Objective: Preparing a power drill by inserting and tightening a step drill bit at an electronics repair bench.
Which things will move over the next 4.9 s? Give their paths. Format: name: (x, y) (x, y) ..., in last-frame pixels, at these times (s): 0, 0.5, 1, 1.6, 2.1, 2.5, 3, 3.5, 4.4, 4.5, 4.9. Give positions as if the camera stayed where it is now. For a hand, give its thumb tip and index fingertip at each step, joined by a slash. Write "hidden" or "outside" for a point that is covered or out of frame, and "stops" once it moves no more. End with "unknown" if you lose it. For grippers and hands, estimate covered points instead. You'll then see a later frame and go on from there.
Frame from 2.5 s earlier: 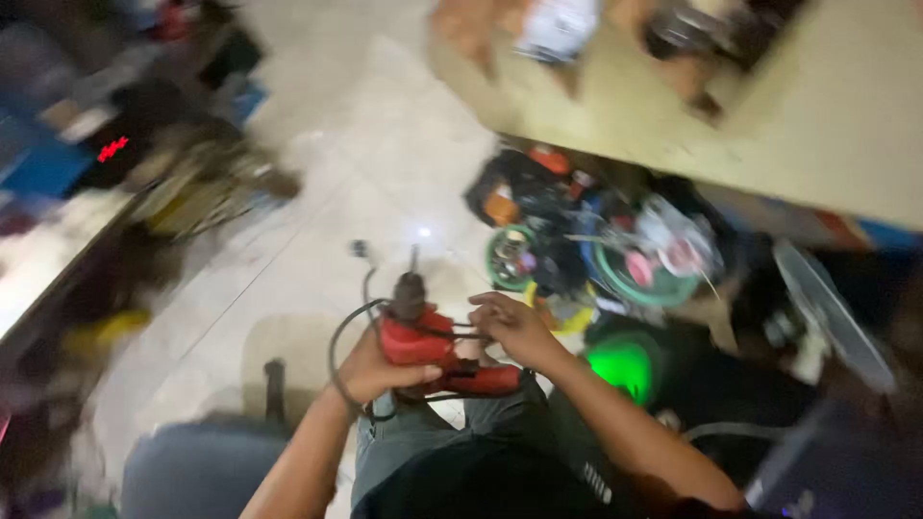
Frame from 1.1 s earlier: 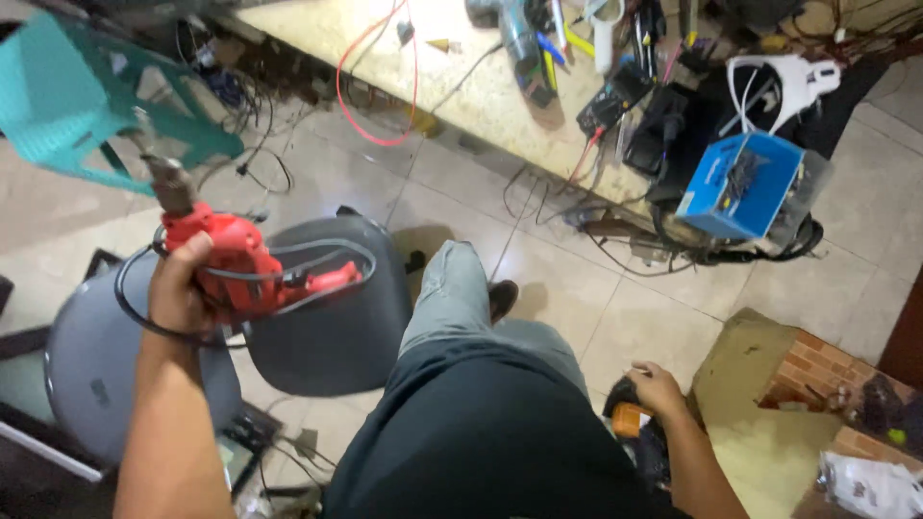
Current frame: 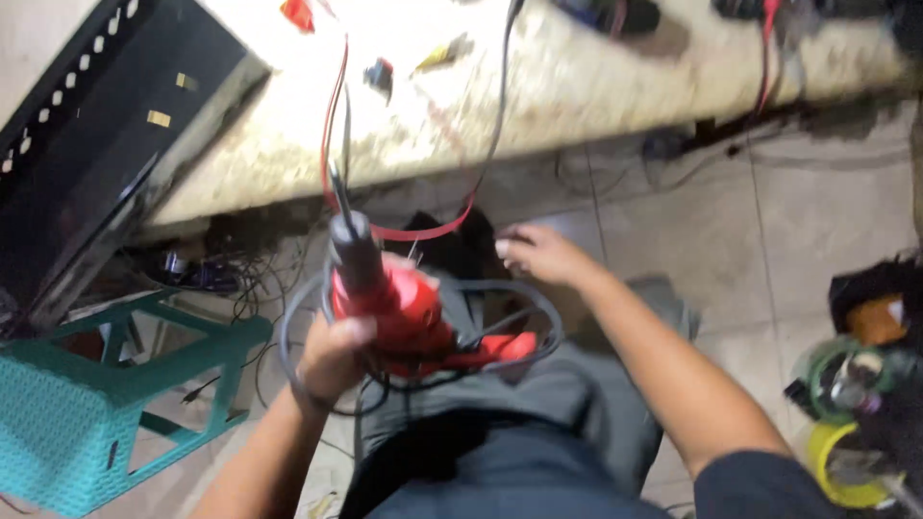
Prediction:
red corded power drill: (397, 314) outside outside (239, 393) (310, 388) (298, 394) (278, 378) (284, 361) (274, 327) (265, 333) (249, 344)
thin twist drill bit: (339, 192) hidden hidden (196, 232) (385, 302) (333, 295) (279, 273) (251, 250) (306, 241) (271, 242) (245, 245)
left hand: (377, 338)/(410, 259) outside outside (212, 376)/(242, 327) (329, 408)/(330, 391) (330, 394)/(324, 354) (321, 404)/(253, 310) (337, 389)/(239, 309) (304, 348)/(242, 305) (300, 352)/(213, 315) (289, 354)/(186, 330)
right hand: (498, 249)/(495, 240) (370, 309)/(351, 305) (317, 377)/(285, 354) (331, 340)/(349, 356) (240, 275)/(230, 264) (247, 312)/(236, 303) (268, 426)/(226, 406) (271, 346)/(255, 305) (372, 225)/(369, 195) (382, 276)/(375, 243) (305, 356)/(284, 337)

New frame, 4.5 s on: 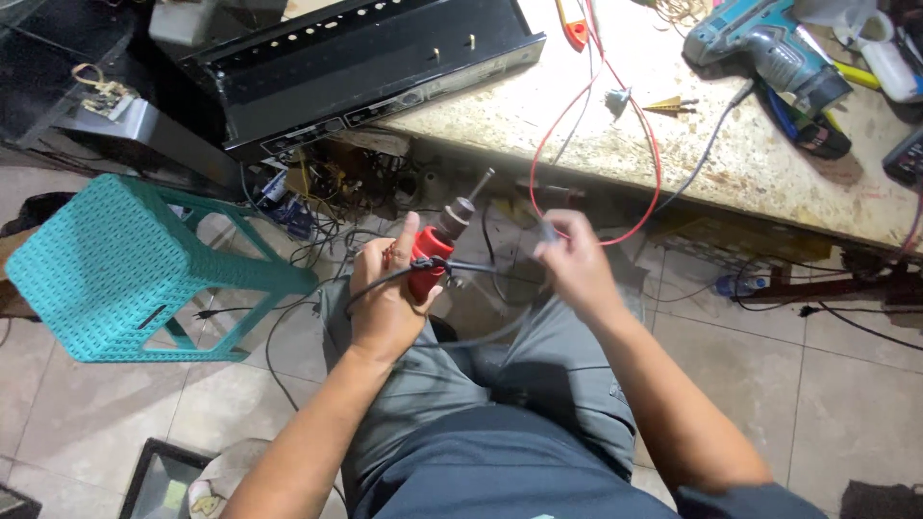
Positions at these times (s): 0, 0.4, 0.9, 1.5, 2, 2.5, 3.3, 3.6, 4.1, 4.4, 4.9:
red corded power drill: (428, 257) (428, 254) (422, 270) (453, 254) (533, 192) (525, 215) (522, 213) (517, 218) (514, 208) stops
thin twist drill bit: (480, 183) (479, 171) (449, 186) (452, 185) (587, 74) (562, 112) (551, 115) (534, 112) stops
small metal chuck key: hidden hidden (450, 350) (549, 240) (624, 184) (579, 180) (564, 159) (555, 155) (543, 149) stops
left hand: (435, 291)/(412, 216) (439, 283)/(407, 212) (445, 289)/(394, 235) (492, 255)/(419, 221) (554, 236)/(525, 142) (549, 243)/(518, 169) (549, 230)/(506, 186) (540, 233)/(510, 192) (537, 228)/(511, 199) stops
right hand: (539, 256)/(545, 227) (482, 282)/(463, 261) (445, 339)/(426, 311) (537, 288)/(519, 271) (632, 202)/(626, 184) (585, 174)/(587, 158) (561, 165)/(569, 152) (549, 164)/(558, 150) (540, 141)/(544, 139) (548, 144)/(551, 140) (549, 143)/(546, 141)

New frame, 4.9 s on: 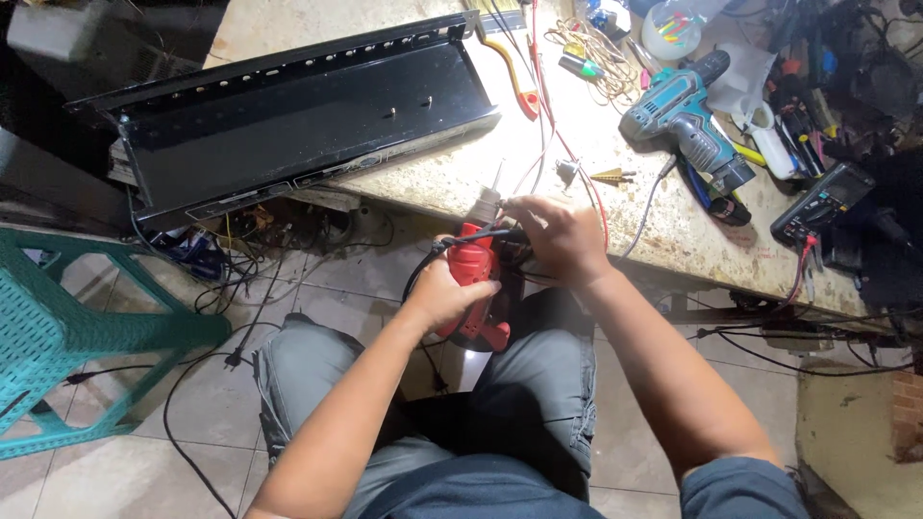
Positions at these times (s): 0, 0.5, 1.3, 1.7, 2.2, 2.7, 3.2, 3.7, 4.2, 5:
red corded power drill: (472, 264) (472, 262) (483, 262) (490, 260) (481, 260) (477, 259) (481, 266) (488, 270) (488, 275) (493, 277)
thin twist drill bit: (498, 173) (496, 172) (496, 172) (518, 178) (497, 177) (508, 179) (516, 184) (517, 182) (519, 185) (514, 171)
small metal chuck key: (506, 211) (505, 207) (514, 216) (514, 214) (515, 212) (516, 211) (532, 210) hidden hidden (533, 225)
left hand: (495, 291)/(467, 254) (496, 288)/(470, 252) (509, 287)/(452, 244) (514, 284)/(479, 250) (506, 286)/(458, 240) (497, 290)/(470, 246) (498, 295)/(477, 247) (508, 298)/(483, 250) (514, 303)/(486, 253) (523, 304)/(481, 257)
right hand: (512, 207)/(509, 206) (522, 205)/(513, 205) (523, 202)/(512, 223) (519, 175)/(520, 219) (509, 199)/(514, 214) (504, 222)/(529, 220) (535, 207)/(542, 195) (515, 222)/(509, 189) (524, 223)/(517, 214) (562, 224)/(551, 214)

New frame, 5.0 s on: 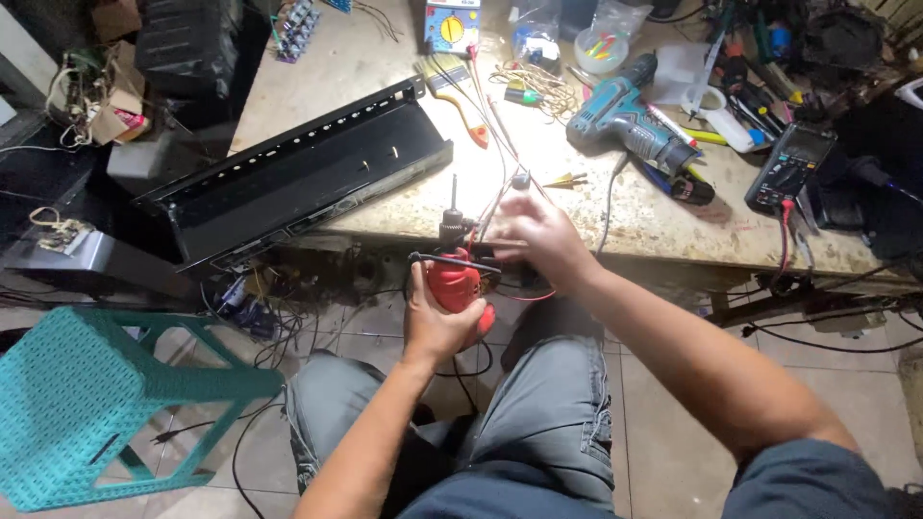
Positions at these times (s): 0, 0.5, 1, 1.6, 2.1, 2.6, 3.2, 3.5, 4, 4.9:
red corded power drill: (454, 284) (466, 296) (480, 304) (479, 324) (466, 314) (455, 304) (449, 324) (443, 343) (452, 348) (458, 358)
thin twist drill bit: (454, 190) (501, 225) (494, 214) (604, 121) outside hidden hidden hidden hidden hidden
small metal chuck key: (480, 234) hidden hidden hidden hidden hidden (480, 289) (479, 313) hidden hidden
left hand: (483, 304)/(443, 269) (473, 314)/(447, 284) (510, 331)/(472, 286) (498, 349)/(476, 298) unknown
right hand: (504, 228)/(497, 221) (501, 232)/(502, 266) (490, 251)/(509, 247) (600, 131)/(587, 139) outside unknown

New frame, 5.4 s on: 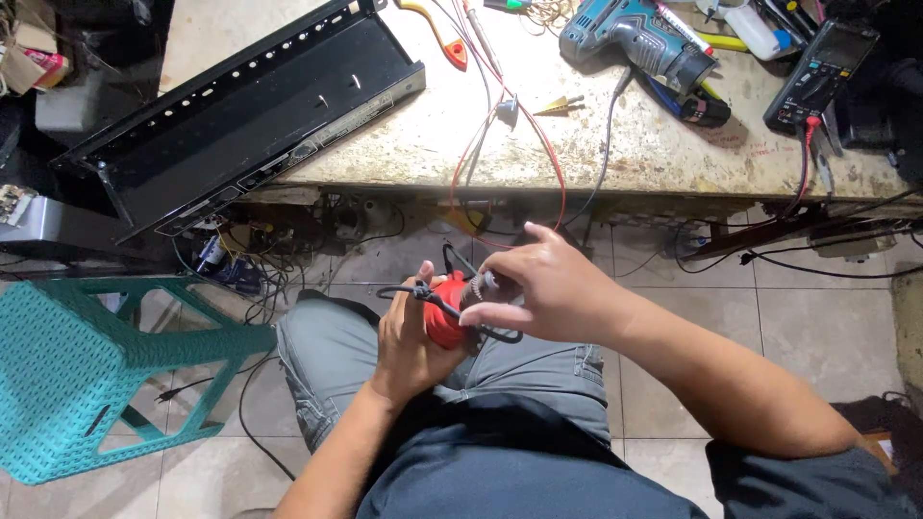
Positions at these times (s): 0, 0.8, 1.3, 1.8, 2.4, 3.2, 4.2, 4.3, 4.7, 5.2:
red corded power drill: (447, 311) (447, 313) (434, 307) (434, 301) (440, 295) (457, 293) stops
gold step drill bit: (557, 108) (557, 108) (525, 152) (477, 219) (476, 234) (489, 217) (492, 234) (488, 225) (505, 204) (492, 220)
left hand: (473, 331)/(430, 264) (462, 331)/(432, 265) (454, 323)/(404, 258) (453, 323)/(406, 247) (465, 315)/(408, 239) (481, 320)/(413, 233) (489, 341)/(433, 240) stops
right hand: (472, 321)/(480, 282) (479, 306)/(475, 280) (560, 119)/(559, 120) (471, 239)/(465, 210) (470, 279)/(451, 197) (473, 278)/(458, 207) (494, 238)/(467, 234) (495, 229)/(470, 223) (509, 201)/(489, 193) (494, 251)/(464, 218)

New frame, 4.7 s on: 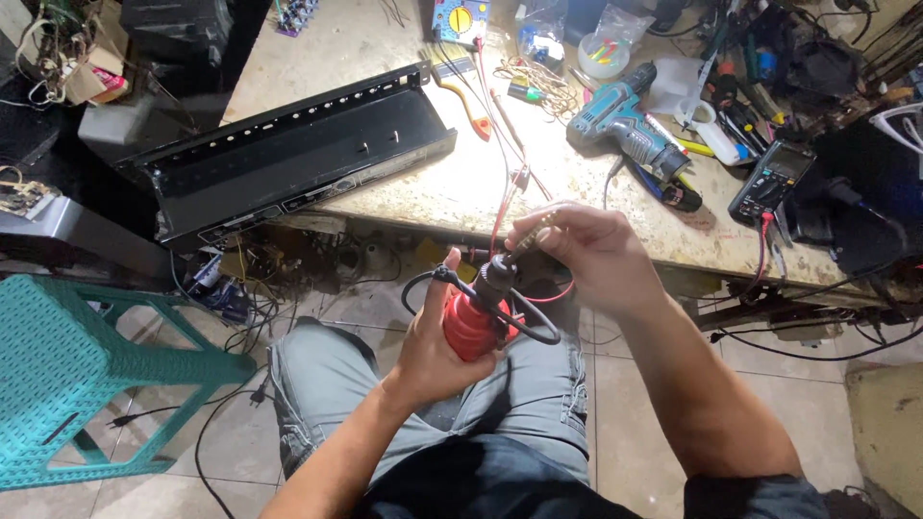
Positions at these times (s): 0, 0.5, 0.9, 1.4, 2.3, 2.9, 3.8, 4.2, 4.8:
red corded power drill: (475, 321) (475, 321) (477, 321) (469, 316) (450, 308) (447, 305) (462, 299) stops
gold step drill bit: (531, 236) (521, 247) (520, 240) (506, 232) (470, 217) (491, 227) (510, 218) (499, 214) (500, 218)
small metal chuck key: hidden hidden hidden hidden hidden (484, 293) (500, 278) hidden hidden
left hand: (494, 362)/(455, 258) (494, 363)/(455, 263) (501, 358)/(461, 256) (497, 351)/(446, 250) (483, 339)/(415, 243) (464, 331)/(419, 246) (482, 328)/(435, 240) (488, 321)/(437, 233) (478, 324)/(439, 241)
right hand: (533, 236)/(516, 229) (518, 275)/(496, 245) (496, 309)/(482, 222) (488, 293)/(481, 222) (538, 262)/(549, 274) (491, 303)/(486, 294) (509, 290)/(500, 303) (501, 347)/(488, 325) (499, 299)/(494, 266)

